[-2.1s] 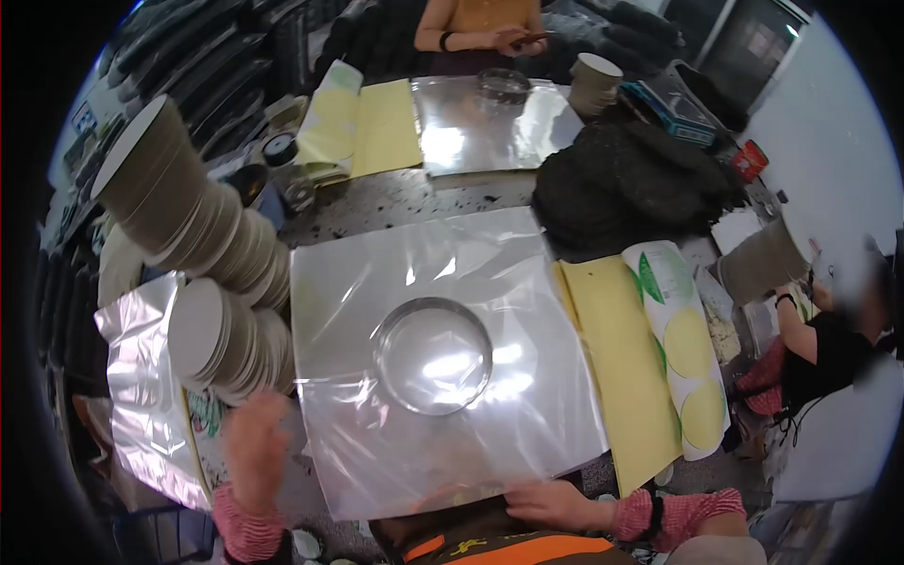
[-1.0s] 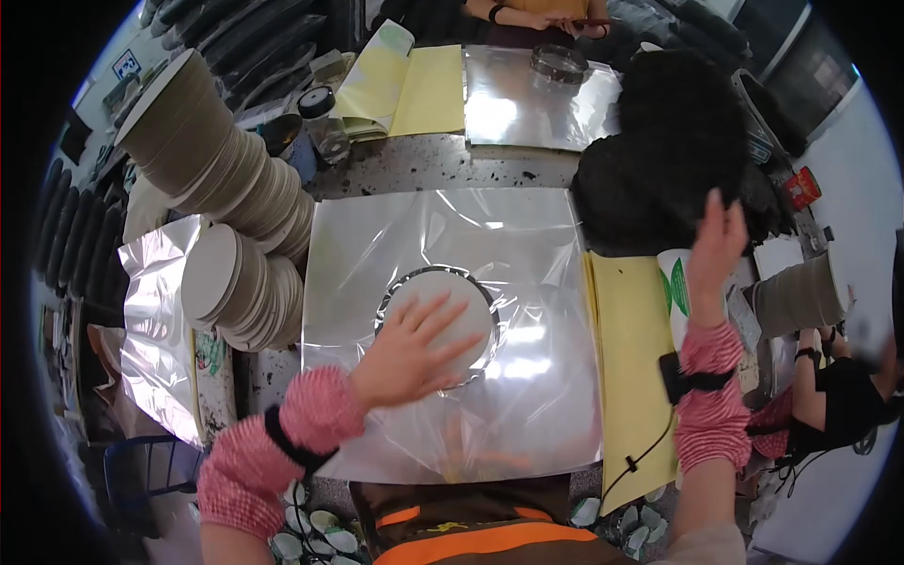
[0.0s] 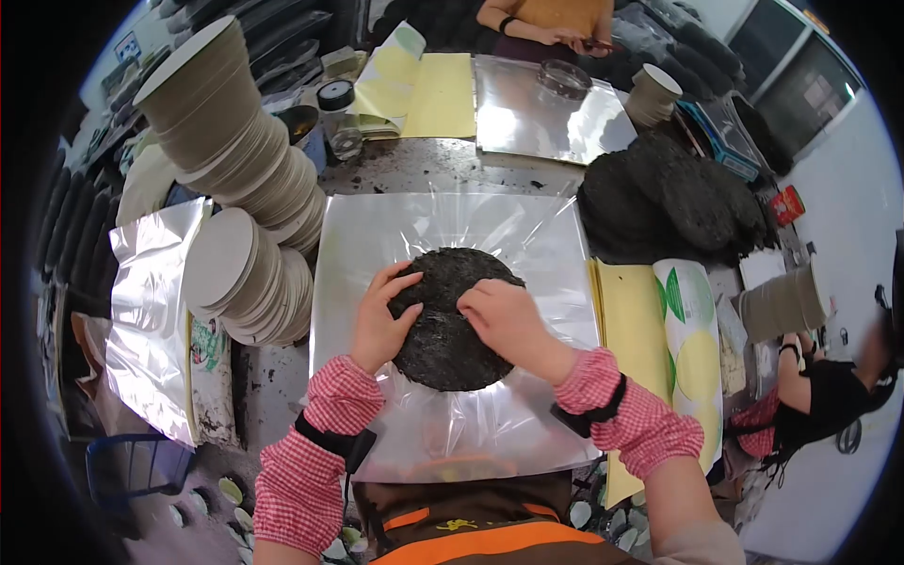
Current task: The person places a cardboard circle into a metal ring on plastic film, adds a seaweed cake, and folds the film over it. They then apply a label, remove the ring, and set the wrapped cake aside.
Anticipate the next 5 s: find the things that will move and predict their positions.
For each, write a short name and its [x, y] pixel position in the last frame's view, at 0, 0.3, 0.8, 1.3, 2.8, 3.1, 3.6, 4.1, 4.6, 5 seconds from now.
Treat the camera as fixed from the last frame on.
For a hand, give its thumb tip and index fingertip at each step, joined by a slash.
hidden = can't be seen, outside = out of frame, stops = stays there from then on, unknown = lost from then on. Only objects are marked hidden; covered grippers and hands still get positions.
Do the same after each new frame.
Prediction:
clear plastic film sheet: [455, 332] [455, 332] [455, 332] [455, 332] [454, 327] [467, 320] [457, 311] [464, 332] [451, 335] [450, 336]
left hand: [414, 307]/[417, 273] [431, 311]/[430, 276] [434, 364]/[439, 298] [454, 374]/[441, 362] [365, 381]/[351, 347] [447, 369]/[434, 336] [464, 339]/[437, 295] [465, 338]/[455, 318] [476, 356]/[466, 305] [481, 366]/[470, 304]
right hand: [457, 322]/[461, 297] [447, 353]/[454, 290] [448, 349]/[449, 291] [466, 355]/[479, 349] [580, 347]/[586, 313] [482, 384]/[507, 310] [474, 347]/[458, 329] [480, 302]/[468, 315] [483, 330]/[477, 325] [641, 306]/[644, 297]

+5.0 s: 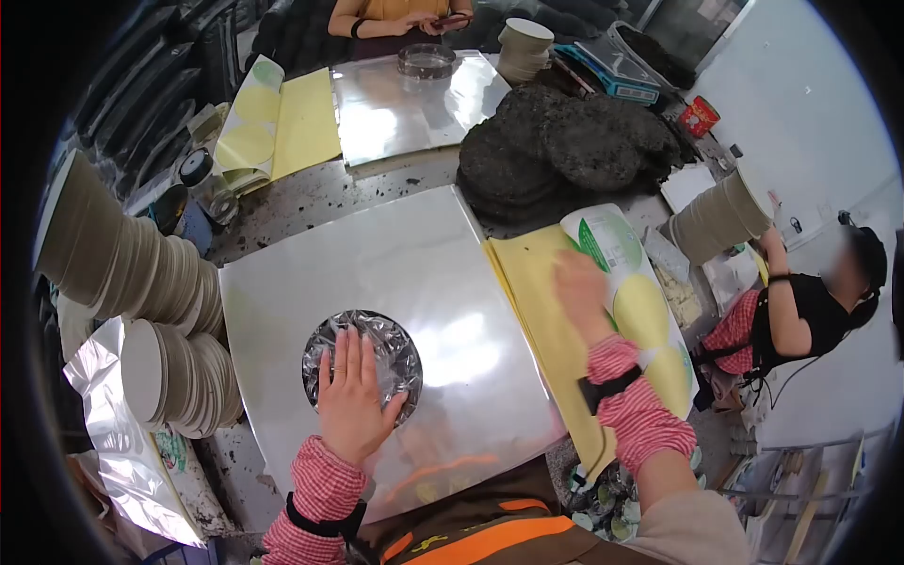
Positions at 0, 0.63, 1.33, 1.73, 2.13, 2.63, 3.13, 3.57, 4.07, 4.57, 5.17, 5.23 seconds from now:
metal ring: [362, 370] [362, 370] [362, 370] [360, 375] [420, 435] [372, 465] [384, 430] [367, 524] [361, 368] stops
cardboard circle: [141, 370] [141, 370] [141, 370] [141, 370] [141, 370] [141, 370] [141, 370] [141, 370] [141, 370] [146, 375] [340, 363] [353, 367]
round dark seaweed cake: hidden hidden hidden hidden hidden hidden hidden hidden hidden [539, 129] [518, 151] [497, 169]
round green and white label: [607, 243] [601, 229] [345, 377] [352, 381] [350, 385] hidden hidden hidden hidden hidden hidden hidden
sheet of round labels: [638, 308] [615, 295] [622, 308] stops
left hand: [397, 394]/[362, 339] [397, 391]/[361, 340] [396, 398]/[381, 356] [309, 386]/[296, 365] [421, 445]/[417, 428] [319, 452]/[314, 442] [320, 518]/[310, 510] [309, 503]/[307, 502] [234, 447]/[213, 419] [168, 411]/[150, 382] [356, 413]/[366, 385] [374, 418]/[379, 382]
right hand: [553, 273]/[554, 263] [617, 231]/[610, 229] [353, 390]/[346, 322] [342, 428]/[306, 372] [360, 381]/[354, 322] [395, 456]/[371, 439] [432, 467]/[434, 447] [442, 524]/[413, 497] [442, 469]/[434, 431] [560, 342]/[547, 338] [551, 208]/[553, 181] [533, 217]/[527, 194]

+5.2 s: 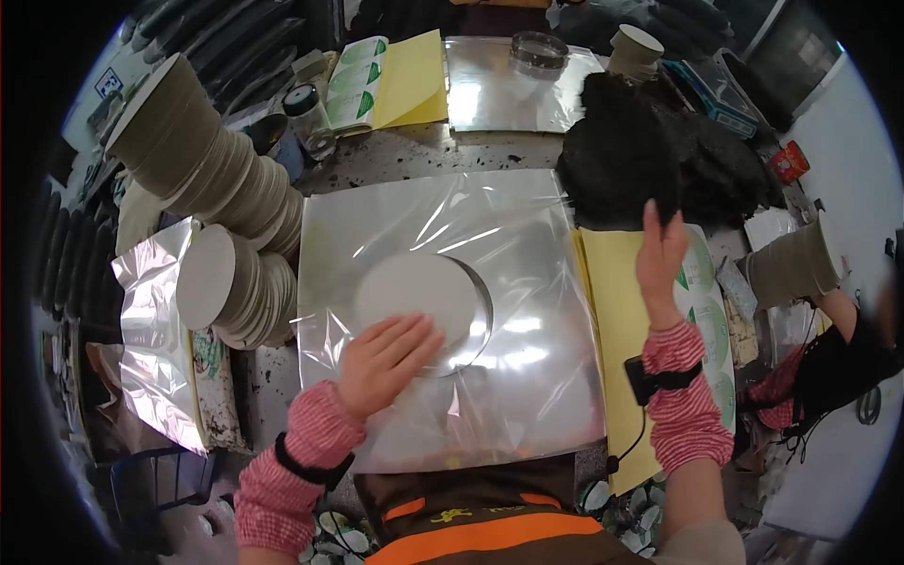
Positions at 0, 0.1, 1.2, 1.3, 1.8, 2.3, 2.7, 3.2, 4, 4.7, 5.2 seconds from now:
round dark seaweed cake: [624, 148] [603, 159] [435, 314] [439, 313] [442, 315] [437, 312] [442, 318] stops
clear plastic film sheet: [445, 319] [445, 319] [445, 319] [445, 319] [445, 319] [445, 319] [445, 319] [445, 319] [445, 323] [452, 295] [437, 314]
left hand: [416, 357]/[435, 330] [432, 367]/[448, 332] [390, 310]/[390, 278] [397, 306]/[395, 273] [420, 331]/[420, 280] [434, 368]/[426, 359] [428, 264]/[436, 247] [434, 369]/[430, 364] [398, 362]/[374, 333] [458, 334]/[431, 280] [432, 322]/[427, 300]
right hand: [647, 207]/[653, 182] [631, 211]/[628, 188] [425, 324]/[430, 304] [435, 354]/[429, 314] [437, 349]/[431, 282] [450, 352]/[467, 350] [449, 265]/[451, 254] [447, 358]/[454, 347] [493, 374]/[521, 313] [483, 298]/[485, 267] [429, 317]/[438, 308]

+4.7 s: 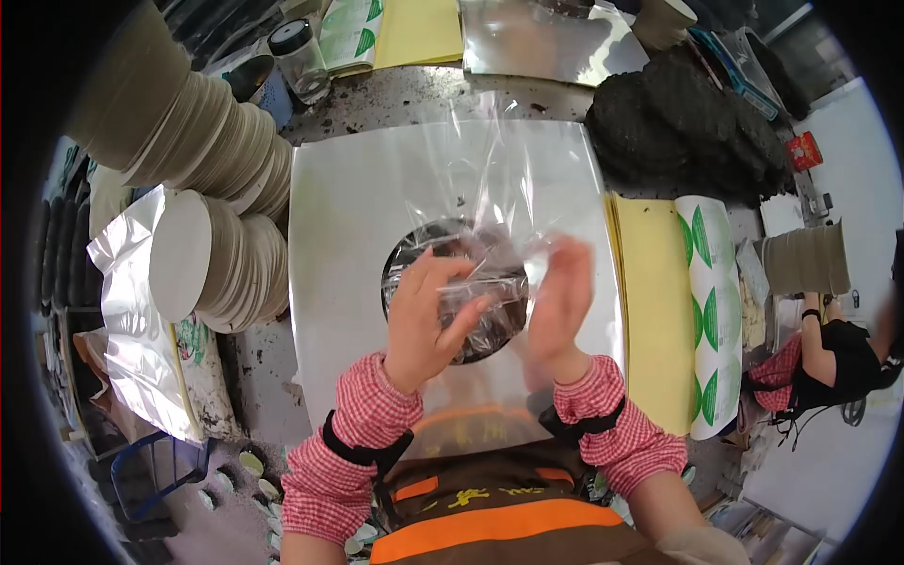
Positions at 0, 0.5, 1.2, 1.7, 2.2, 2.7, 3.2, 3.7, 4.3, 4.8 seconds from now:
metal ring: [455, 291] [455, 291] [455, 291] [455, 291] [455, 291] [455, 291] [457, 294] [474, 390] [443, 367] [395, 471]
clear plastic film sheet: [473, 261] [458, 283] [455, 291] [455, 291] [455, 291] [455, 291] [455, 291] [455, 291] hidden hidden
round green and white label: [718, 388] [718, 388] [718, 388] [731, 388] [770, 335] [463, 292] [455, 297] [287, 504] hidden hidden
left hand: [486, 312]/[458, 249] [453, 295]/[449, 271] [479, 315]/[481, 245] unknown
right hand: [524, 276]/[526, 237] [458, 296]/[471, 287] [700, 403]/[711, 396] [713, 400]/[721, 397] [739, 361]/[750, 350] [473, 329]/[477, 235] [428, 348]/[407, 276] [424, 380]/[412, 352] [481, 421]/[497, 401] [468, 481]/[445, 445]

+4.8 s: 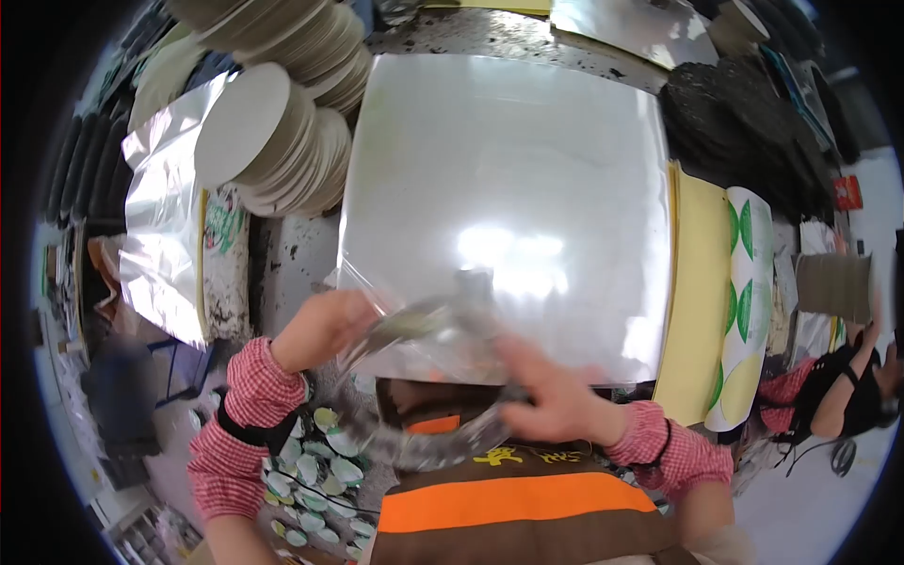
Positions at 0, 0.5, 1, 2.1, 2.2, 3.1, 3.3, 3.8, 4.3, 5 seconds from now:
metal ring: [428, 384] [532, 215] stops
round dark seaweed cake: hidden [756, 102] [745, 111] [541, 199] [546, 197] [534, 203] [539, 197] [532, 219] stops
clear plastic film sheet: [501, 219] [520, 215] [520, 215] [520, 215] [520, 215] [520, 215] [520, 215] [520, 215] [522, 212] [511, 183]
left hand: [364, 327]/[371, 316] [315, 230]/[316, 195] [257, 166]/[265, 126] [496, 180]/[507, 141] [495, 183]/[507, 142] [482, 233]/[503, 177] [504, 256]/[510, 229] [375, 228]/[361, 180] [452, 247]/[440, 193] [520, 257]/[502, 180]
right hand: [503, 411]/[490, 363] [551, 385]/[557, 348] [743, 123]/[757, 94] [567, 245]/[552, 219] [557, 209]/[558, 199] [515, 236]/[530, 174] [550, 244]/[565, 236] [662, 259]/[687, 232] [649, 264]/[675, 229] [560, 227]/[597, 179]

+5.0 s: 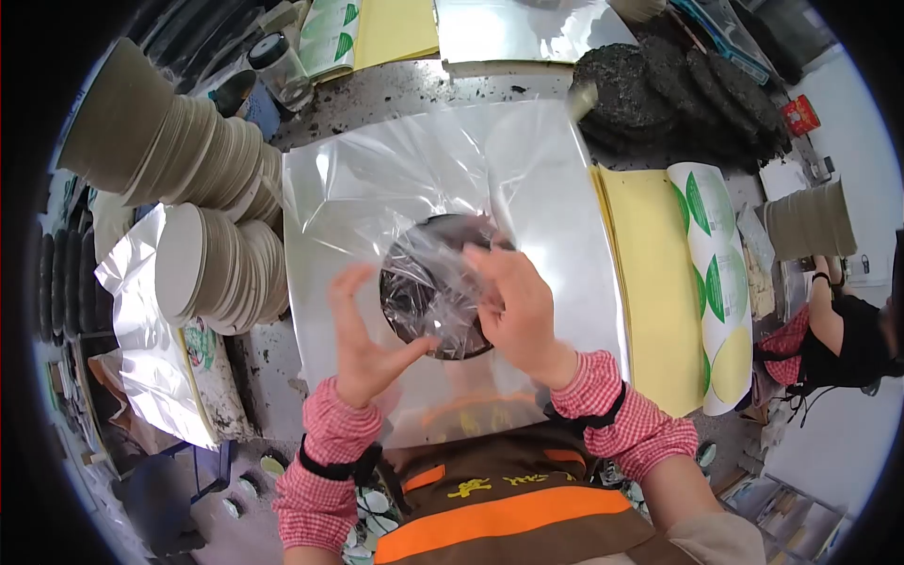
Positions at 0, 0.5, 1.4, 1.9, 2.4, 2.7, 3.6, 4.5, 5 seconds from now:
metal ring: [451, 287] [451, 287] [451, 287] [451, 287] [451, 287] [451, 287] [531, 329] [452, 350] [377, 459]
clear plastic film sheet: [424, 254] [428, 277] [455, 288] [455, 288] [455, 288] [455, 288] [453, 280] hidden hidden
clear plastic film sheet: hidden [456, 269] [456, 269] [456, 269] [456, 269] [456, 269] [456, 269] [446, 277] [439, 283]
round green and white label: [725, 282] [725, 282] [725, 282] [729, 281] [783, 314] [457, 290] [447, 282] hidden hidden
left hand: [439, 332]/[397, 271] [451, 301]/[428, 251] [468, 300]/[460, 238] [467, 299]/[462, 238] [480, 305]/[455, 237] [472, 318]/[467, 275] [477, 349]/[490, 293] [332, 433]/[318, 420] [315, 409]/[316, 397]
right hand: [468, 295]/[488, 239] [461, 298]/[442, 264] [702, 306]/[712, 295] [715, 298]/[719, 293] [781, 318]/[788, 311] [480, 359]/[488, 272] [461, 289]/[463, 224] [484, 405]/[499, 385] [444, 458]/[412, 412]

